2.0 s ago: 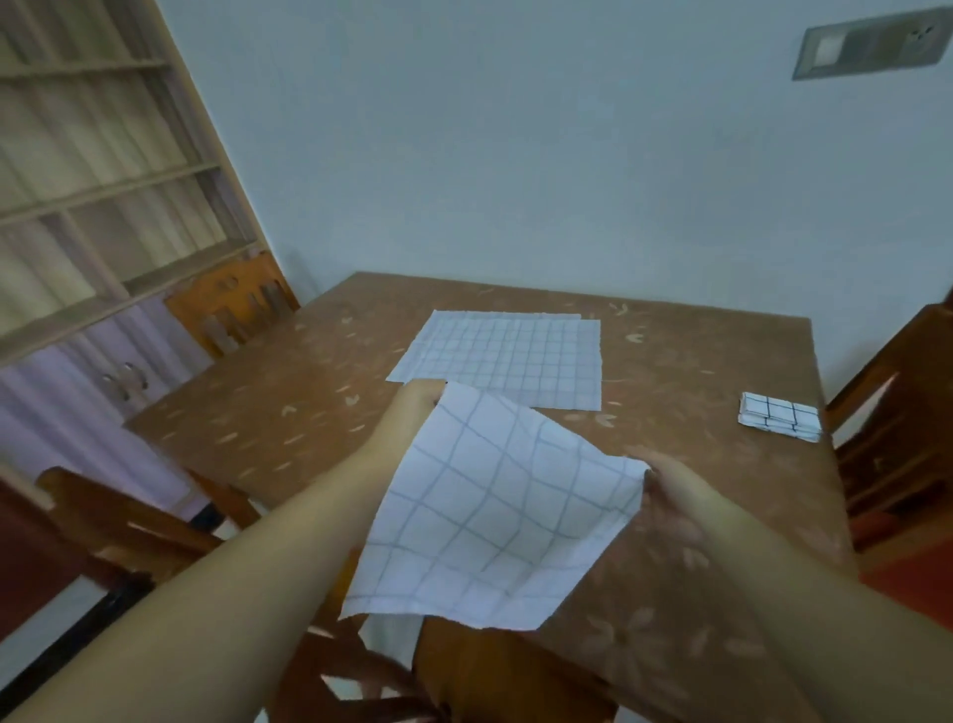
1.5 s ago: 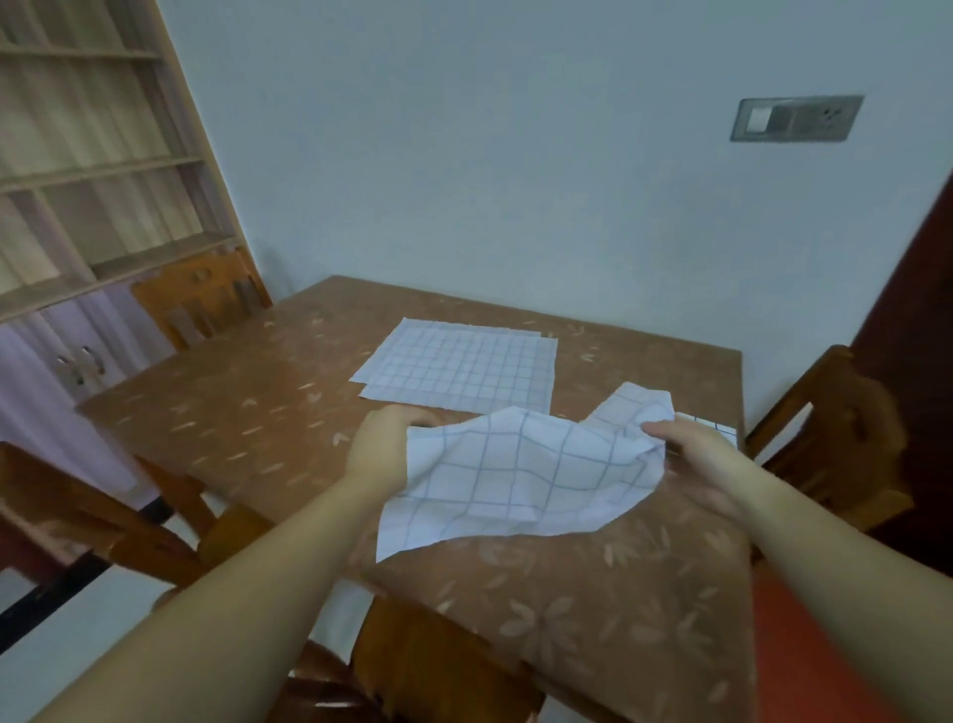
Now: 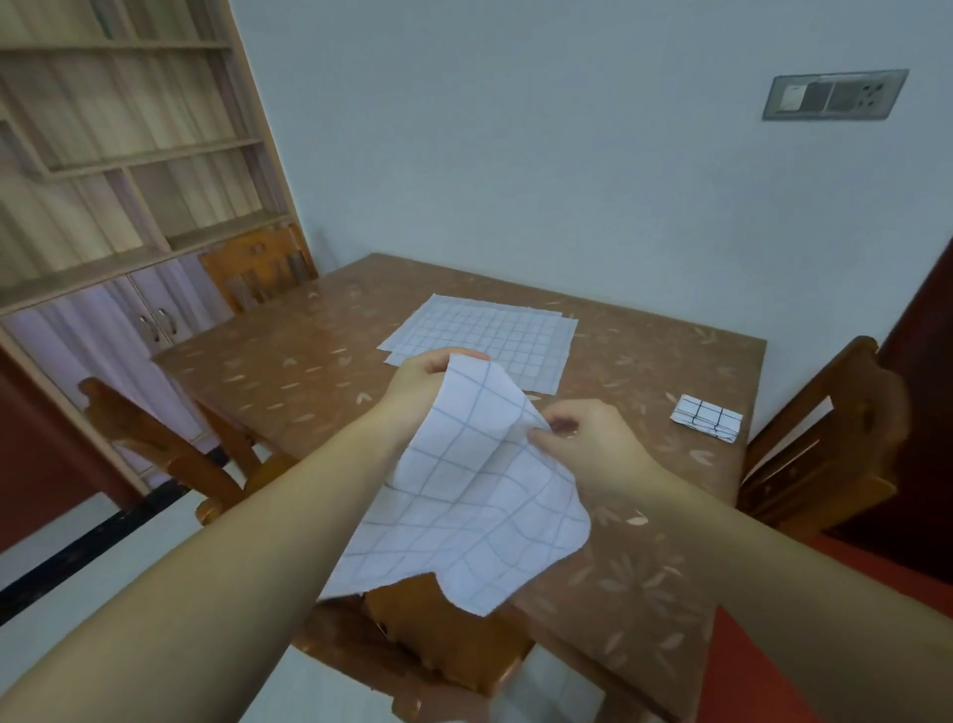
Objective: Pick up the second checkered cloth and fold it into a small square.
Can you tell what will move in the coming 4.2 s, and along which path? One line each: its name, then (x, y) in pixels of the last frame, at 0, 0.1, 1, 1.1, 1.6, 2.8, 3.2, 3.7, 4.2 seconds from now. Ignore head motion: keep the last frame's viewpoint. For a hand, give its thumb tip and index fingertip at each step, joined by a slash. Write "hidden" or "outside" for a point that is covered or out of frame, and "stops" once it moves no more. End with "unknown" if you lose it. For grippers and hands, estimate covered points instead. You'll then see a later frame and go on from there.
white checkered cloth: (465, 484) (480, 475) (524, 461) (519, 455) (482, 444) (545, 415) (554, 497) (551, 481) (573, 502)
right hand: (532, 432)/(533, 440) (543, 420)/(547, 435) (603, 480)/(618, 496) (609, 488)/(638, 498) (631, 475)/(676, 494) (613, 324)/(602, 325) (629, 418)/(625, 437) (640, 425)/(636, 438) (664, 425)/(653, 421)

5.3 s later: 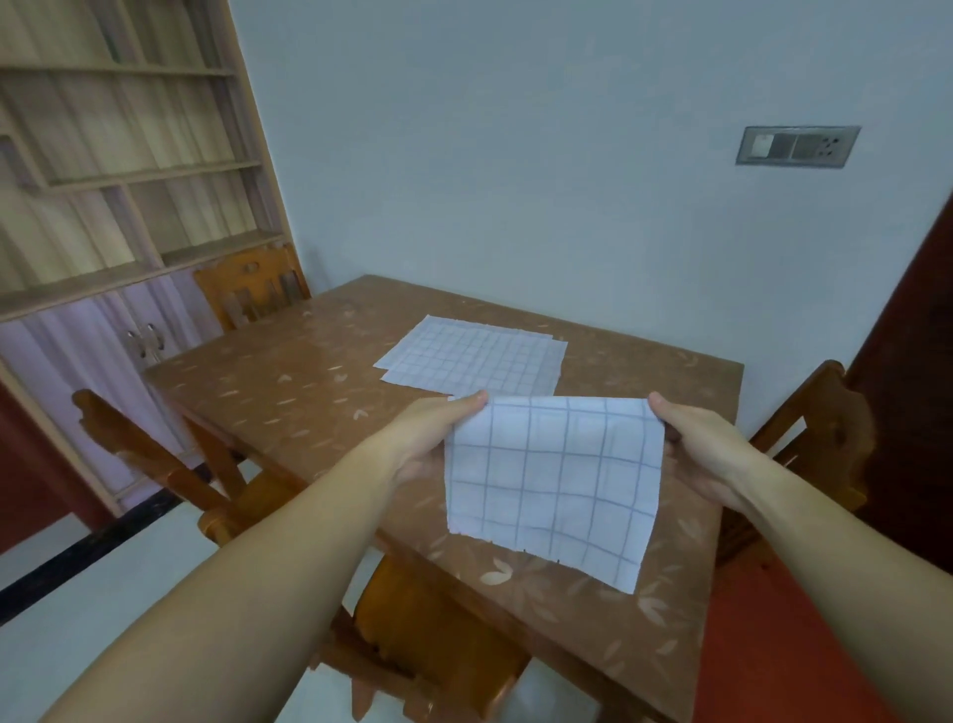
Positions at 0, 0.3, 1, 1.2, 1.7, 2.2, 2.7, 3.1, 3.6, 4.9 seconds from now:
white checkered cloth: (554, 480) (542, 460) (550, 431) (551, 423) (527, 393) (572, 488) (526, 470) (530, 447) (533, 449) (527, 436)
left hand: (492, 399)/(494, 409) (482, 373)/(464, 379) (481, 371)/(476, 368) (467, 358)/(460, 359) (447, 321)/(447, 333) (492, 365)/(477, 338) (519, 381)/(514, 384) (508, 369)/(512, 368) (495, 353)/(499, 359) (494, 325)/(483, 358)
right hand: (645, 393)/(623, 417) (638, 391)/(632, 400) (645, 375)/(648, 352) (651, 363)/(642, 347) (643, 368)/(642, 371) (592, 346)/(600, 355) (597, 419)/(625, 451) (609, 408)/(607, 406) (615, 379)/(606, 397) (549, 272)/(548, 308)

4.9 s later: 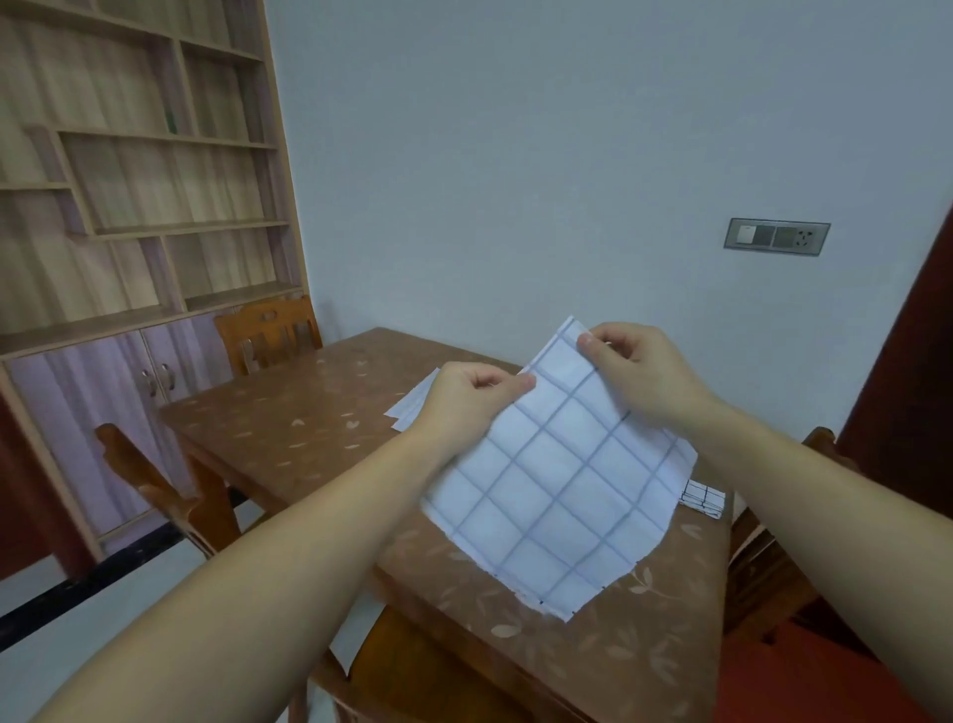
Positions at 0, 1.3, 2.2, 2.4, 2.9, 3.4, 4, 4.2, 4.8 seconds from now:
white checkered cloth: (558, 477) (565, 447) (572, 441) (557, 459) (549, 485) (568, 496) (585, 437) (592, 436) (572, 425)
left hand: (531, 378)/(520, 406) (515, 419)/(520, 418) (508, 409)/(520, 408) (520, 404)/(535, 406) (523, 400)/(528, 402) (547, 376)/(521, 413) (548, 378)/(572, 415) (561, 425)/(572, 432) (539, 414)/(553, 409)
right hand: (579, 336)/(577, 365) (614, 428)/(592, 422) (655, 442)/(614, 432) (617, 405)/(607, 391) (560, 402)/(551, 406) (549, 384)/(563, 420) (607, 327)/(612, 367) (622, 331)/(631, 374) (604, 430)/(579, 427)

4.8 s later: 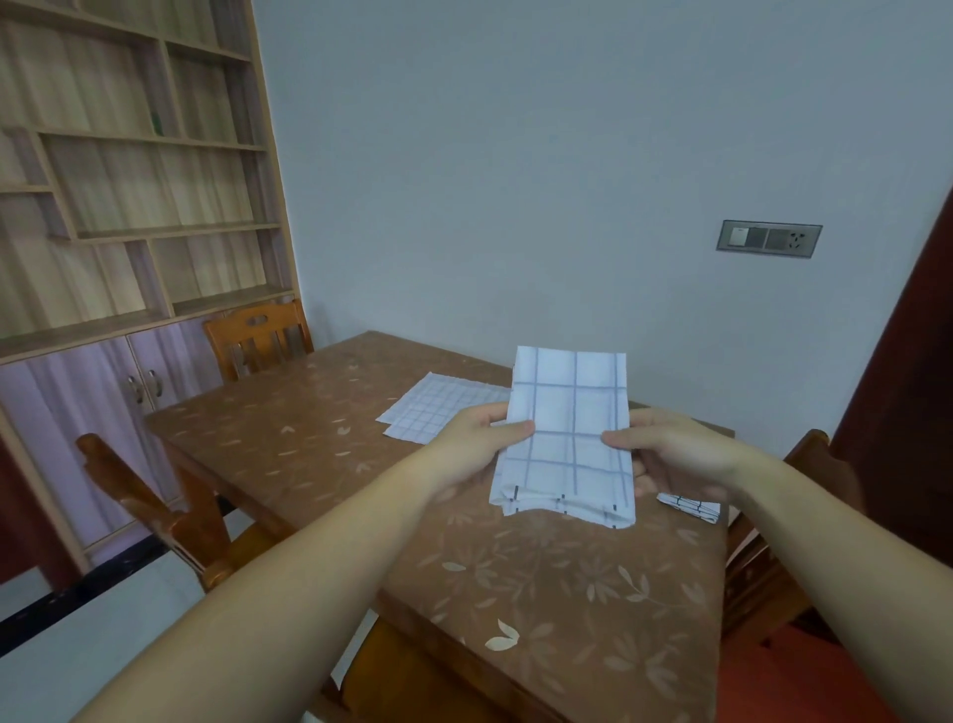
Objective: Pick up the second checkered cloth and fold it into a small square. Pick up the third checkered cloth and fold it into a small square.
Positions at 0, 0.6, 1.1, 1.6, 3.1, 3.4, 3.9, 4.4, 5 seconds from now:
white checkered cloth: (566, 435) (566, 458) (558, 418) (576, 454) (472, 589) (468, 601) (472, 592) (502, 593) (502, 593)
left hand: (532, 424)/(546, 418) (512, 404)/(534, 426) (525, 432)/(522, 366) (557, 464)/(563, 460) (432, 573)/(430, 568) (434, 584)/(429, 577) (405, 530)/(407, 517) (285, 459)/(304, 438) (260, 417)/(278, 401)
right hand: (599, 440)/(572, 436) (598, 438)/(588, 441) (581, 438)/(572, 444) (590, 419)/(573, 426) (489, 594)/(498, 584) (493, 602)/(489, 595) (469, 570)/(478, 564) (328, 501)/(357, 490) (279, 442)/(316, 438)

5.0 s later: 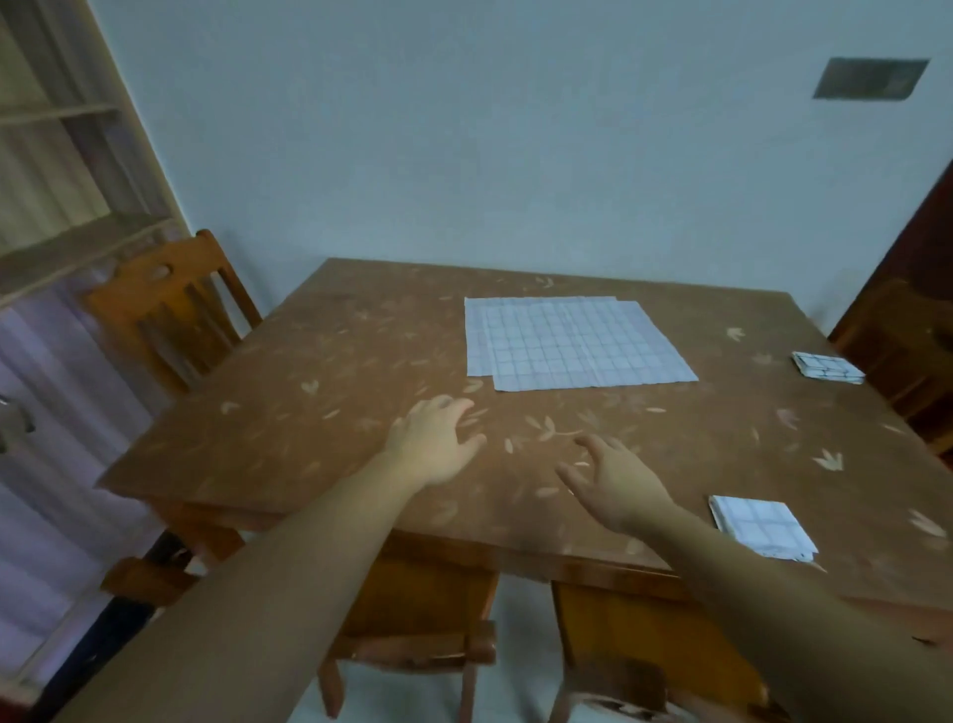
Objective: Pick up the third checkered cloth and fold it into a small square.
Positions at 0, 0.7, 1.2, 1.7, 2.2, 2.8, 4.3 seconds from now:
white checkered cloth: (584, 344) (584, 344) (571, 343) (567, 343) (544, 359) (509, 408) (517, 414)
left hand: (486, 432)/(472, 398) (506, 366)/(499, 350) (518, 357)/(506, 340) (512, 354)/(512, 365) (490, 361)/(485, 371) (417, 416)/(411, 425) (492, 357)/(510, 329)
right hand: (554, 460)/(572, 434) (541, 377)/(556, 370) (542, 357)/(566, 346) (546, 361)/(558, 351) (520, 371)/(520, 370) (495, 439)/(522, 418) (543, 366)/(525, 355)

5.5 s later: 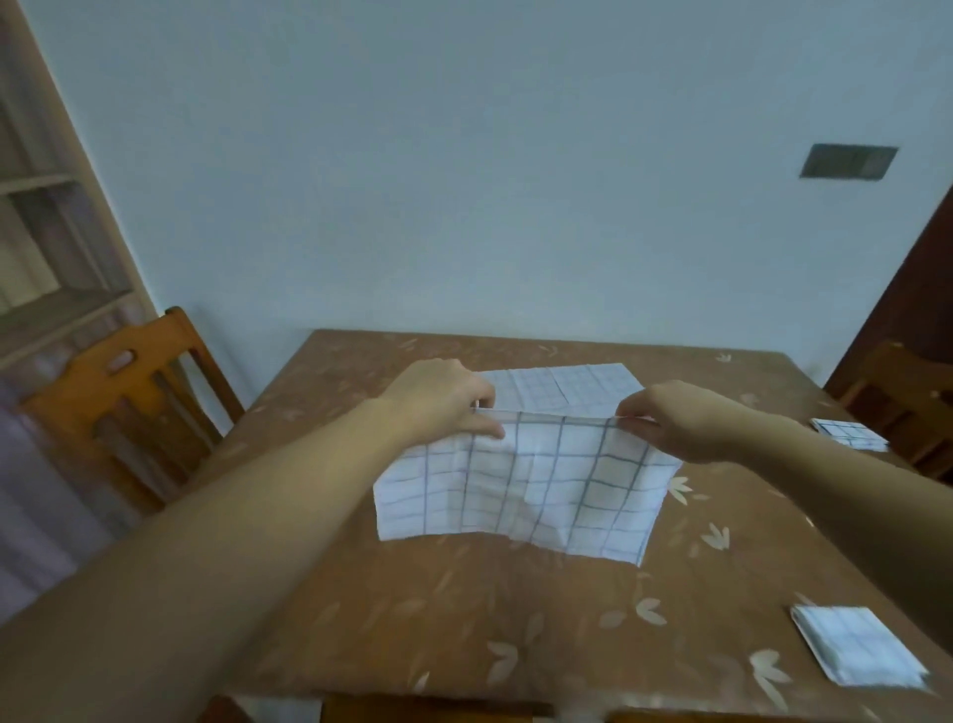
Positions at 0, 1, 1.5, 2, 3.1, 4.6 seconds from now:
white checkered cloth: (529, 480) (613, 557) (631, 557) (599, 481) (577, 468) (563, 482)
left hand: (507, 426)/(478, 411) (441, 408)/(428, 427) (525, 464)/(503, 474) (503, 410)/(496, 373) (500, 445)/(497, 409) (544, 391)/(548, 423)
right hand: (618, 419)/(627, 437) (607, 434)/(605, 450) (653, 445)/(649, 439) (677, 386)/(673, 365) (654, 444)/(652, 410) (654, 414)/(653, 433)

